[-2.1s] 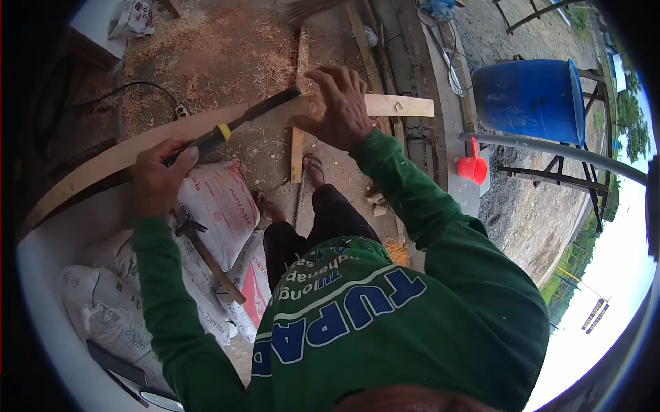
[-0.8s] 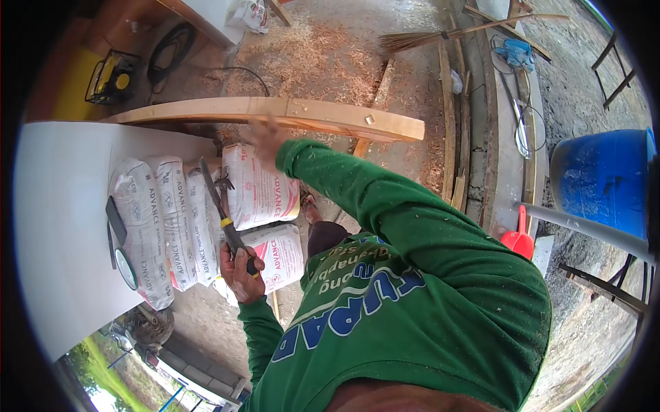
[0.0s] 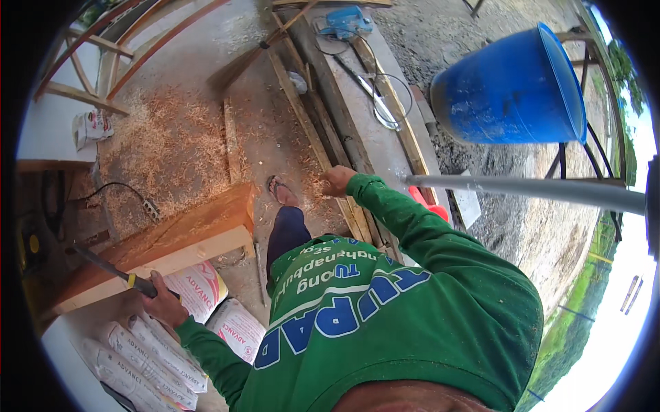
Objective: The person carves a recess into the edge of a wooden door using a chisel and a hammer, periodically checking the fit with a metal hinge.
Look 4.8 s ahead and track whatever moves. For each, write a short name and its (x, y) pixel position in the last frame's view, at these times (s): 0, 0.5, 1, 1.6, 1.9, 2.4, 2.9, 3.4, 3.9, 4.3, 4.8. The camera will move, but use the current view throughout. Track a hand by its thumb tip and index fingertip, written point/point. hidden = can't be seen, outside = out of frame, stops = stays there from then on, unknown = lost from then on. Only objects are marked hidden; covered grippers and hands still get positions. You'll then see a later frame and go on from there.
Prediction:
chisel with black and yellow handle: (128, 277) (100, 288) (148, 306) (130, 314) (103, 301) (88, 246) (86, 224) (67, 259) (53, 256) (53, 278) (58, 305)
left hand: (153, 269)/(150, 271) (116, 258)/(120, 263) (150, 272)/(155, 284) (130, 291)/(136, 295) (98, 277)/(106, 284) (84, 242)/(91, 237) (84, 214)/(88, 218) (65, 251)/(70, 253) (50, 251)/(55, 252) (50, 272)/(53, 271) (58, 307)/(63, 312)
right hand: (324, 189)/(324, 179) (388, 172)/(392, 170) (241, 21)/(231, 17) unknown

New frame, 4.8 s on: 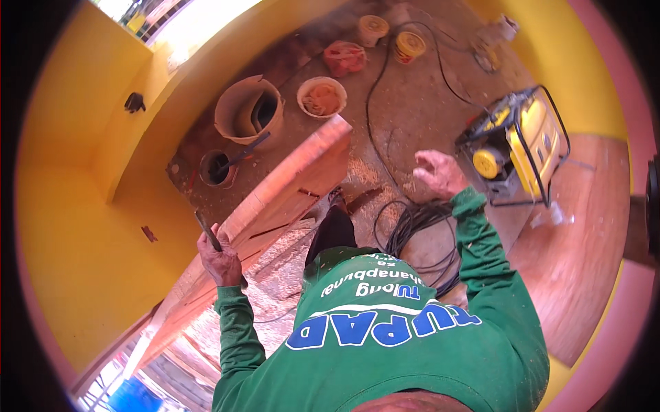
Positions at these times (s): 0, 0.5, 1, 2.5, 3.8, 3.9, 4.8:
chisel with black and yellow handle: (214, 243) (236, 263) (333, 309) (412, 235) (406, 262) (399, 275) (317, 355)
brass door hinge: hidden (181, 59) (181, 59) (200, 56) (238, 230) (238, 250) (214, 362)
left hand: (222, 229)/(213, 223) (234, 247)/(235, 249) (328, 301)/(340, 305) (414, 228)/(417, 228) (406, 257)/(411, 255) (401, 270)/(406, 268) (308, 350)/(318, 343)
right hand: (416, 171)/(418, 155) (360, 105)/(355, 95) (232, 63)/(220, 49) (210, 61)/(200, 59) (223, 189)/(220, 196) (221, 209)/(217, 213) (208, 326)/(214, 328)

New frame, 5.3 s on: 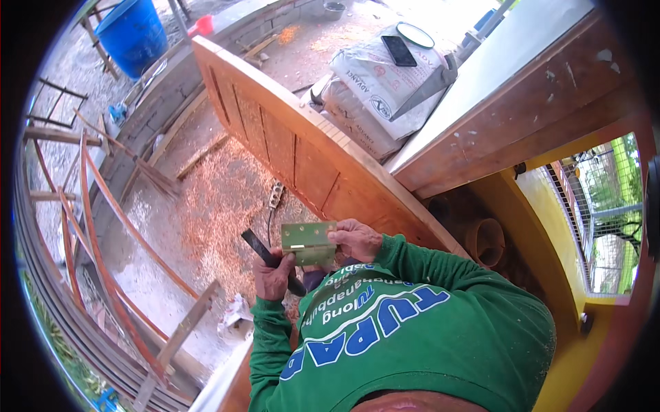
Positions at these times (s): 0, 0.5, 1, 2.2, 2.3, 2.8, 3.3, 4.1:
chisel with black and yellow handle: (270, 260) (253, 182) (212, 124) (179, 92) (180, 87) (203, 81) (215, 64) (199, 53)
brass door hinge: (308, 243) (286, 186) (241, 119) (191, 90) (193, 89) (230, 79) (230, 73) (218, 57)
left hand: (292, 252)/(294, 250) (270, 185)/(273, 184) (226, 113)/(229, 118) (189, 89)/(193, 89) (191, 85)/(194, 88) (212, 77)/(217, 81) (224, 63)/(225, 68) (210, 52)/(212, 53)
right hand: (332, 228)/(317, 230) (298, 186)/(292, 181) (256, 110)/(249, 106) (201, 86)/(211, 75) (201, 87)/(213, 79) (230, 81)/(231, 81) (235, 66)/(239, 66) (237, 68)/(262, 51)

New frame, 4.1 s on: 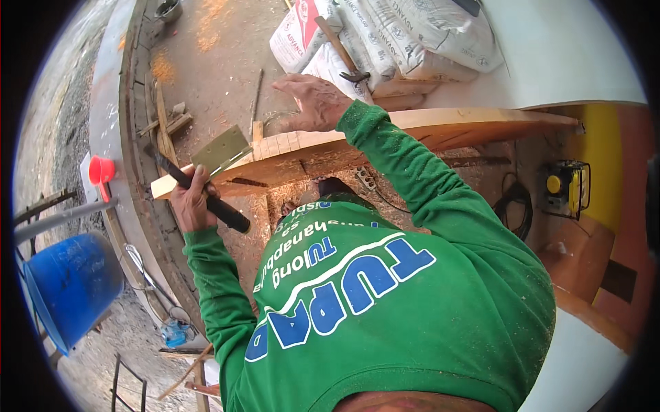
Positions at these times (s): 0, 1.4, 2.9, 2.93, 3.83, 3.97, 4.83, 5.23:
chisel with black and yellow handle: (189, 183) (222, 166) (241, 158) (238, 158) (254, 168) (255, 171) stops
brass door hinge: (222, 152) (264, 146) (274, 143) (274, 143) (273, 155) (274, 156) (281, 152) (281, 153)
left hand: (203, 162)/(201, 160) (235, 150)/(233, 151) (254, 155)/(253, 149) (250, 154)/(249, 148) (273, 164)/(270, 158) (275, 162)/(270, 158) (270, 168)/(271, 171) (271, 160)/(269, 166)
right hand: (286, 134)/(278, 83) (273, 156)/(265, 134) (301, 147)/(293, 123) (302, 147)/(294, 123) (306, 167)/(298, 150) (297, 151)/(292, 131) (320, 129)/(311, 108) (302, 142)/(298, 134)

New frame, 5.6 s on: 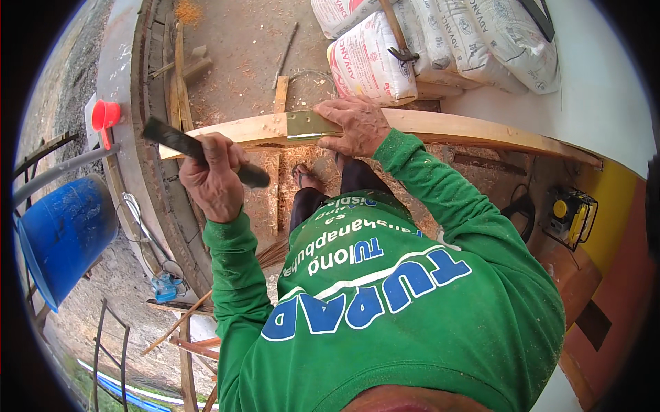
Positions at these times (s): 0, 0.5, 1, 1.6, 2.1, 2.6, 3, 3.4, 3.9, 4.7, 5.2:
chisel with black and yellow handle: (201, 150) (233, 90) (258, 90) (250, 214) (258, 205) (299, 208) (360, 183) (445, 201) (406, 288) (443, 220) (454, 106)
claw hammer with wooden handle: (396, 31) (396, 31) (396, 31) (396, 31) (396, 31) (396, 31) (396, 31) (396, 31) (364, 23) (336, 9) (392, 157)
left hand: (209, 134)/(228, 146) (257, 67)/(265, 96) (281, 76)/(281, 99) (259, 203)/(259, 215) (263, 207)/(260, 209) (306, 215)/(301, 213) (371, 191)/(364, 190) (439, 191)/(443, 175) (360, 28)/(367, 28) (340, 8)/(328, 5) (376, 163)/(352, 155)
right hand: (323, 138)/(322, 103) (323, 142)/(320, 108) (319, 141)/(315, 106) (370, 136)/(380, 99) (478, 382)/(346, 399) (532, 330)/(517, 336) (426, 197)/(433, 179) (418, 200)/(431, 170) (399, 282)/(400, 291) (435, 218)/(443, 218) (450, 101)/(452, 94)

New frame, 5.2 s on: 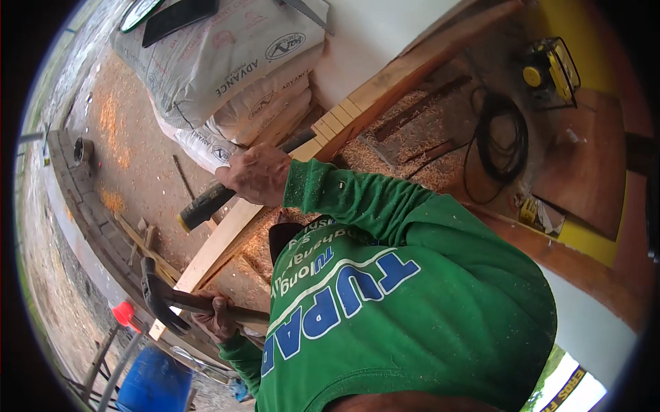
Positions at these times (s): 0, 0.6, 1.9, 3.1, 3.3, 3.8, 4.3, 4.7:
chisel with black and yellow handle: (247, 176) (252, 195) (250, 187) (260, 181) (259, 182) (267, 173) (266, 167) (271, 166)
claw hammer with wooden handle: (201, 305) (256, 333) (247, 314) (241, 274) (221, 307) (241, 270) (224, 298) (239, 270)
left hand: (219, 294)/(210, 293) (273, 318)/(263, 320) (267, 304)/(253, 304) (259, 265)/(249, 269) (219, 285)/(214, 293) (255, 262)/(247, 264) (226, 272)/(220, 277) (252, 251)/(244, 257)
right hand: (239, 179)/(236, 170) (239, 212)/(230, 192) (233, 214)/(233, 188) (243, 208)/(245, 181) (243, 208)/(245, 181) (250, 197)/(253, 171) (252, 188)/(255, 163) (255, 188)/(255, 166)

